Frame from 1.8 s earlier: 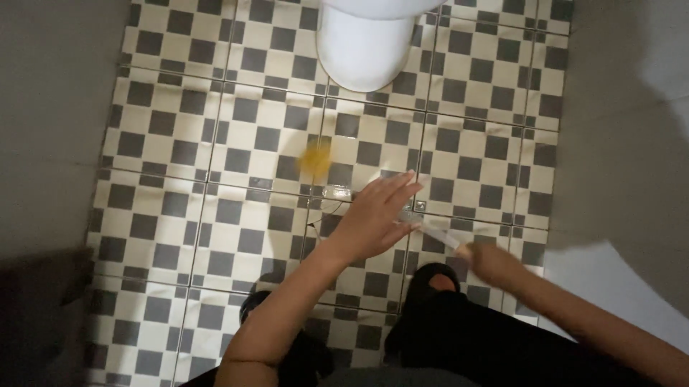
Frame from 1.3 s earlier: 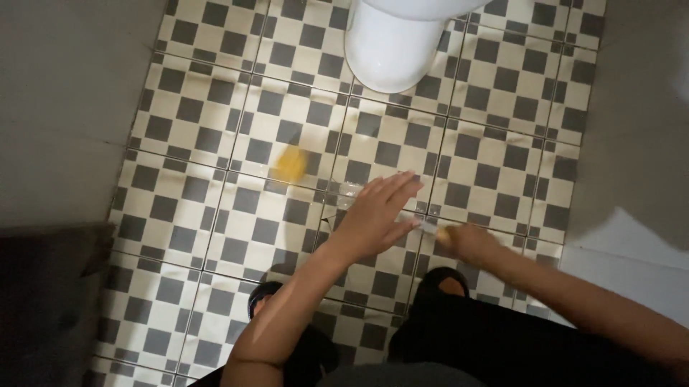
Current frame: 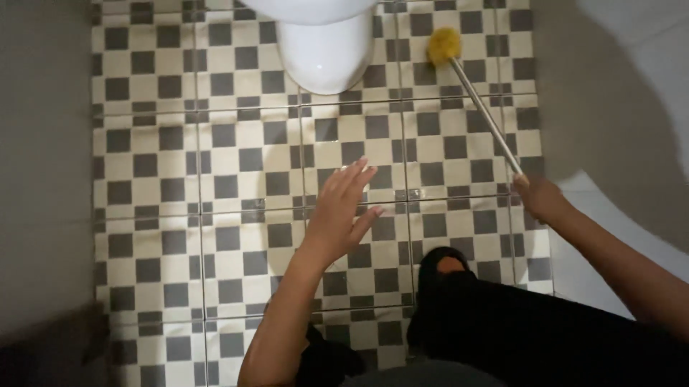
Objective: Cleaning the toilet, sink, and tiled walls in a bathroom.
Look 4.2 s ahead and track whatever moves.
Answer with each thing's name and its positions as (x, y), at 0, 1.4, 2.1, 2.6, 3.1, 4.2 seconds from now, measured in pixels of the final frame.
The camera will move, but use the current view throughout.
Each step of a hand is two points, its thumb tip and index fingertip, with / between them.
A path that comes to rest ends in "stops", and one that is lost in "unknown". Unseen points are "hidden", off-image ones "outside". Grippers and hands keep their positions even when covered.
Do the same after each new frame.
yellow toilet brush with metal handle: (480, 108) (485, 167) (482, 183) (475, 196) (505, 189) (419, 175)
left hand: (382, 208)/(374, 169) (411, 209)/(415, 171) (443, 225)/(453, 190) (443, 228)/(452, 193) (446, 228)/(457, 193) (431, 219)/(437, 181)
right hand: (511, 183)/(517, 202) (537, 230)/(543, 247) (546, 243)/(552, 273) (551, 255)/(557, 279) (557, 256)/(579, 286) (499, 211)/(513, 229)

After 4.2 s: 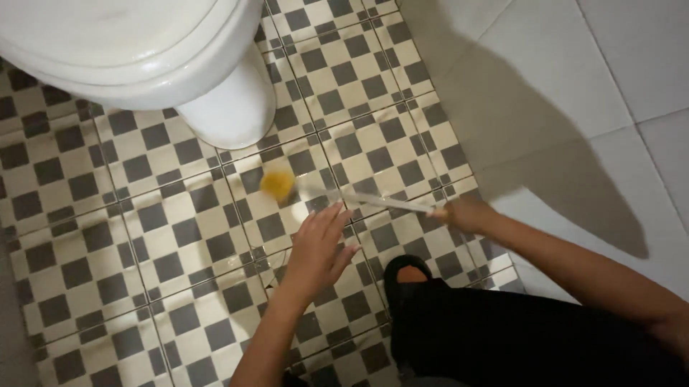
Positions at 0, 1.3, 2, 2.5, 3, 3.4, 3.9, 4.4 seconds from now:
yellow toilet brush with metal handle: (355, 198) (395, 109) (374, 93) (378, 78) (380, 144) (325, 249) (232, 300) (155, 287)
left hand: (355, 247)/(348, 211) (344, 252)/(332, 217) (334, 242)/(321, 209) (337, 232)/(322, 200) (258, 273)/(251, 234) (141, 380)/(112, 347) outside outside
right hand: (435, 209)/(454, 221) (440, 154)/(457, 169) (429, 136)/(446, 151) (428, 120)/(444, 135) (442, 182)/(459, 196) (392, 220)/(416, 207) (273, 260)/(296, 241) (197, 248)/(234, 237)

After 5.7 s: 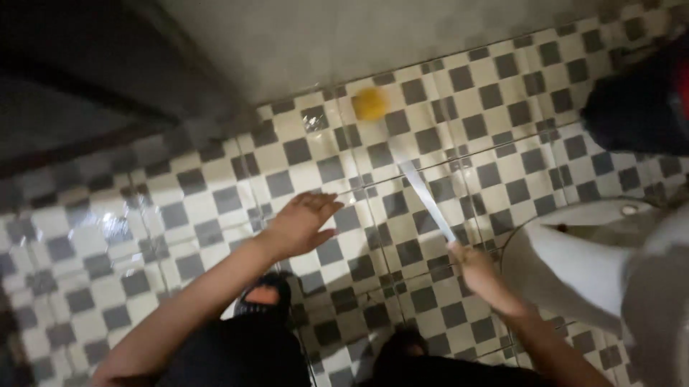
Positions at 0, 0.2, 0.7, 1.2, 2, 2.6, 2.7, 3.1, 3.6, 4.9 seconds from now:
yellow toilet brush with metal handle: (410, 174) (370, 227) (364, 197) (309, 243) (258, 295) outside outside outside outside outside
left hand: (336, 233)/(342, 202) (325, 244)/(326, 211) (249, 364)/(226, 324) outside outside outside outside outside outside outside
right hand: (457, 242)/(460, 262) (441, 261)/(451, 273) (438, 242)/(460, 259) (381, 250)/(399, 249) (333, 301)/(365, 297) (302, 376)/(320, 354) (302, 384)/(324, 358) (285, 379)/(313, 361) (248, 386)/(277, 367) outside

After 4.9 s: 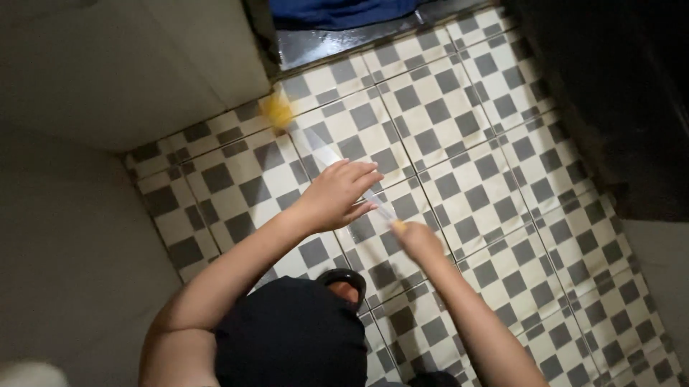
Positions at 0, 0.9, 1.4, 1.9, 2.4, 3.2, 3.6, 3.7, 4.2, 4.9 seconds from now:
yellow toilet brush with metal handle: (328, 160) (353, 156) (372, 214) (360, 175) (396, 201) (493, 145) (427, 188) (455, 157) (404, 144) (272, 235)
left hand: (373, 204)/(379, 175) (376, 203)/(381, 176) (381, 198)/(385, 168) (424, 186)/(428, 159) (454, 221)/(461, 200) (366, 266)/(363, 237) (380, 247)/(380, 220) (377, 249)/(378, 222) (349, 249)/(346, 222) (347, 242)/(343, 216)
right hand: (386, 230)/(400, 243) (418, 208)/(430, 227) (418, 242)/(430, 252) (452, 234)/(457, 256) (487, 268)/(501, 291) (505, 210)/(513, 227) (479, 244)/(496, 262) (472, 229)/(481, 253) (437, 213)/(450, 233) (372, 262)/(394, 265)

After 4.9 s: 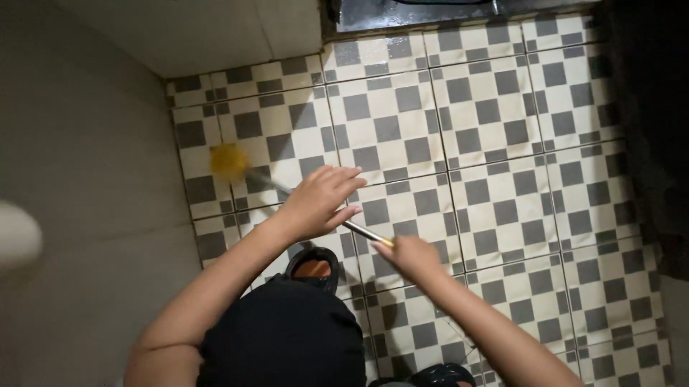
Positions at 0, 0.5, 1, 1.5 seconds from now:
yellow toilet brush with metal handle: (286, 190) (448, 152) (428, 79) (429, 90)
left hand: (359, 209)/(362, 182) (363, 212)/(368, 184) (362, 208)/(367, 180) (371, 210)/(377, 181)
right hand: (380, 243)/(401, 253) (476, 224)/(479, 247) (464, 145)/(461, 141) (456, 150)/(463, 140)

